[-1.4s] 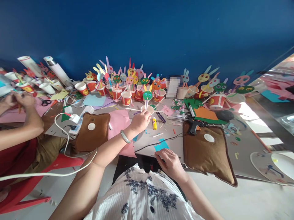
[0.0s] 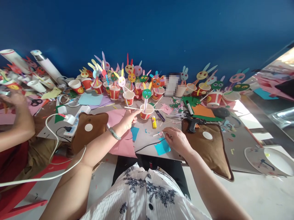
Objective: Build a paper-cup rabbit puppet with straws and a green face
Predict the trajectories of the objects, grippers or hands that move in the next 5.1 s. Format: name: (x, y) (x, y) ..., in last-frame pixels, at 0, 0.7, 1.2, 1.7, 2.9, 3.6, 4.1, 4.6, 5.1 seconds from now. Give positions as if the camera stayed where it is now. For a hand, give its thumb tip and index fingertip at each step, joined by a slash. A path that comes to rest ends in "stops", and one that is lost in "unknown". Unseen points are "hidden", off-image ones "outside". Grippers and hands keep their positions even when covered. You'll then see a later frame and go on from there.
paper-cup rabbit puppet with green face and straws: (147, 109) (146, 109) (145, 110) (144, 110) (145, 112) (145, 114) stops
left hand: (144, 110)/(137, 112) (140, 108)/(142, 108) (140, 109)/(137, 114) (140, 108)/(139, 113) (145, 110)/(143, 108) (146, 111)/(145, 110) stops
right hand: (167, 134)/(162, 133) (156, 105)/(154, 110) (151, 105)/(153, 112) (150, 105)/(151, 115) (147, 112)/(144, 110) (142, 122)/(145, 117) (143, 121)/(143, 115) stops

